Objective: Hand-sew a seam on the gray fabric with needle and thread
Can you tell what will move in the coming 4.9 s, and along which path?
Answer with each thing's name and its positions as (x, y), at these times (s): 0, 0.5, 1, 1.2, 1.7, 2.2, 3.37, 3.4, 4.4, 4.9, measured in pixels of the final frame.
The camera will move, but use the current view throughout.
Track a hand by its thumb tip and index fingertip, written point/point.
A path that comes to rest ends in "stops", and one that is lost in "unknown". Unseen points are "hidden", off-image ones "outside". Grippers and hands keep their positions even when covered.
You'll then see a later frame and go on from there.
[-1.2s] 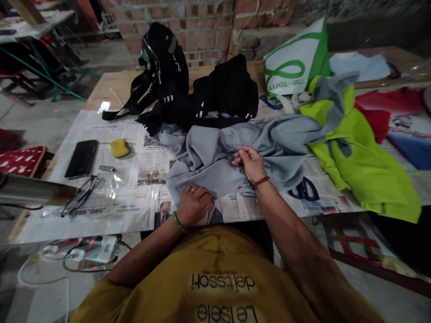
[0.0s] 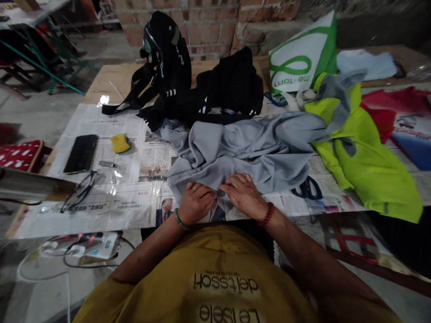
sewing needle with thread: hidden hidden hidden (217, 187) (213, 189) (210, 190) (223, 170) (226, 169) (276, 95) (267, 77)
left hand: (214, 195)/(215, 197) (214, 195)/(213, 198) (214, 194)/(213, 198) (213, 194)/(214, 196) (211, 191)/(212, 192) (207, 186)/(208, 188) stops
right hand: (228, 188)/(220, 189) (226, 190)/(216, 190) (218, 186)/(211, 181) (218, 185)/(217, 188) (215, 188)/(215, 191) (221, 191)/(218, 191) (223, 173)/(224, 177) (224, 172)/(225, 176) (271, 93)/(269, 99) (259, 82)/(259, 86)

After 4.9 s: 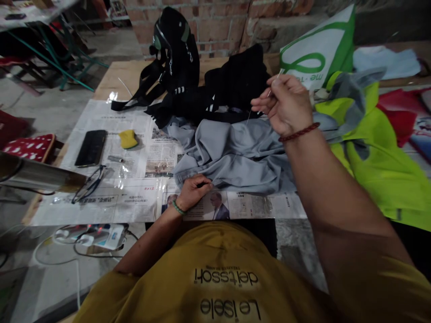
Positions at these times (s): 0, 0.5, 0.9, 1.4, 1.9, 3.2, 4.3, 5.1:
sewing needle with thread: (279, 74) (243, 158) (242, 158) (242, 158) (244, 145) hidden (219, 178) (215, 176)
left hand: (212, 184)/(212, 187) (213, 185)/(214, 187) (213, 187)/(217, 189) (214, 187)/(218, 190) (213, 169)/(216, 171) (210, 169)/(211, 171) (209, 168)/(210, 170) (210, 169)/(212, 168)
right hand: (271, 80)/(270, 84) (240, 160)/(239, 161) (244, 158)/(242, 159) (244, 159)/(241, 160) (245, 145)/(242, 148) (225, 217)/(223, 221) (219, 184)/(218, 185) (215, 178)/(215, 181)

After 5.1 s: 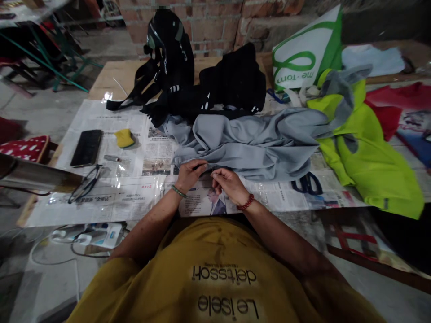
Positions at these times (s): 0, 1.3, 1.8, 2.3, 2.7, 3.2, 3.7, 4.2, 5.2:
sewing needle with thread: (211, 172) (212, 165) (220, 157) (213, 161) (222, 145) (240, 109) (276, 74) (288, 73) hidden
right hand: (211, 174)/(212, 177) (213, 169)/(216, 168) (220, 157)/(220, 162) (216, 155)/(215, 158) (221, 139)/(224, 144) (234, 112)/(235, 113) (269, 85)/(270, 81) (284, 77)/(288, 74) (217, 157)/(209, 160)

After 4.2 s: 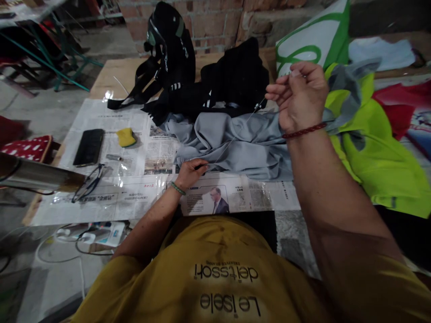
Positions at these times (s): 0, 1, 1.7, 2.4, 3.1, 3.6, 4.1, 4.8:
sewing needle with thread: (294, 68) hidden hidden hidden hidden hidden (218, 156) (291, 90)
right hand: (289, 72)/(294, 69) (219, 156)/(211, 158) (217, 157)/(209, 156) (208, 156)/(213, 163) (214, 169)/(210, 166) (209, 166)/(206, 166) (218, 156)/(215, 156) (283, 93)/(284, 96)

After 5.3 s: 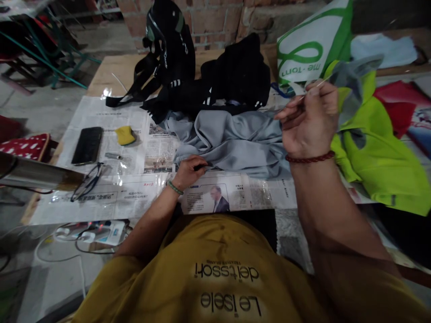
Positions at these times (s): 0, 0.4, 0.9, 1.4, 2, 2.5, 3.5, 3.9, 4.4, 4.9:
sewing needle with thread: (323, 82) (213, 170) (207, 169) (206, 167) (208, 164) (210, 161) (217, 157) (227, 147) (244, 123) (282, 103)
right hand: (311, 84)/(314, 90) (215, 174)/(217, 175) (207, 171)/(207, 173) (206, 171)/(207, 172) (210, 167)/(209, 166) (215, 166)/(218, 167) (218, 155)/(216, 159) (227, 143)/(228, 148) (244, 120)/(245, 121) (281, 100)/(279, 102)

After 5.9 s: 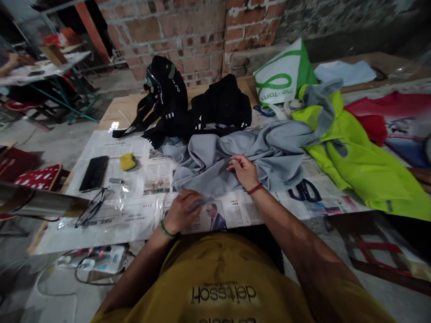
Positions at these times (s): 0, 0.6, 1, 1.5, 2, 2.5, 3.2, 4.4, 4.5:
sewing needle with thread: (231, 157) hidden hidden hidden hidden hidden (223, 175) (201, 184) (201, 184)
left hand: (200, 204)/(203, 198) (199, 204)/(202, 204) (199, 203)/(203, 201) (201, 201)/(203, 203) (201, 202)/(203, 202) (201, 201)/(203, 202) (200, 180)/(199, 181) (201, 185)/(200, 185) (201, 185)/(200, 185)
right hand: (232, 160)/(231, 159) (216, 187)/(207, 187) (216, 191)/(208, 192) (215, 194)/(207, 196) (207, 191)/(202, 181) (202, 190)/(208, 197) (223, 176)/(220, 174) (203, 185)/(202, 185) (203, 186)/(202, 185)

